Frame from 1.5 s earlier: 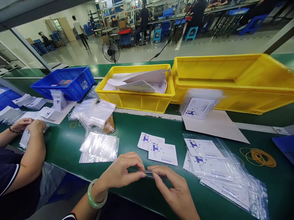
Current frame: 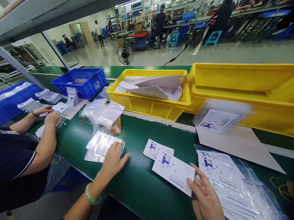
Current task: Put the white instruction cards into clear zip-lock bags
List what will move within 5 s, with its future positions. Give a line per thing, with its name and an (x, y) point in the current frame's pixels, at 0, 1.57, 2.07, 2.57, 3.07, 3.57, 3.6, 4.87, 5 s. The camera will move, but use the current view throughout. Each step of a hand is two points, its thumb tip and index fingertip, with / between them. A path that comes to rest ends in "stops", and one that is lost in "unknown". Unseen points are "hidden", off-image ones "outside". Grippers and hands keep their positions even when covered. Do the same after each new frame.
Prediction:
white instruction card: (174, 172) hidden (141, 179) (138, 184) (145, 180) (155, 188) (154, 192) (146, 191) (146, 192)
clear zip-lock bag: hidden hidden (137, 162) (133, 166) (128, 168) (148, 179) (147, 182) (144, 189) (144, 189)

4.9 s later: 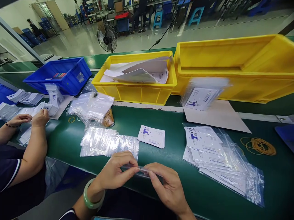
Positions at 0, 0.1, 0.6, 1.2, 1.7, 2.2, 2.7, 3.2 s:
white instruction card: (140, 172) (140, 173) (144, 175) (156, 173) (209, 138) hidden hidden hidden
clear zip-lock bag: (139, 170) (139, 171) (144, 173) (155, 171) (209, 138) hidden hidden hidden
pile of bagged instruction cards: (221, 162) (221, 162) (221, 162) (221, 162) (227, 157) (228, 166) (219, 171) (275, 199)
left hand: (138, 167)/(138, 174) (139, 168)/(139, 173) (144, 170)/(141, 176) (156, 161)/(151, 168) (205, 145)/(200, 130) (229, 168)/(216, 145) (227, 177)/(213, 158) (248, 197)/(241, 170)
right hand: (149, 171)/(141, 175) (148, 172)/(142, 177) (150, 172)/(147, 181) (169, 171)/(163, 177) (262, 178)/(260, 171) (252, 209)/(231, 191) (242, 206)/(233, 194) (247, 197)/(249, 183)

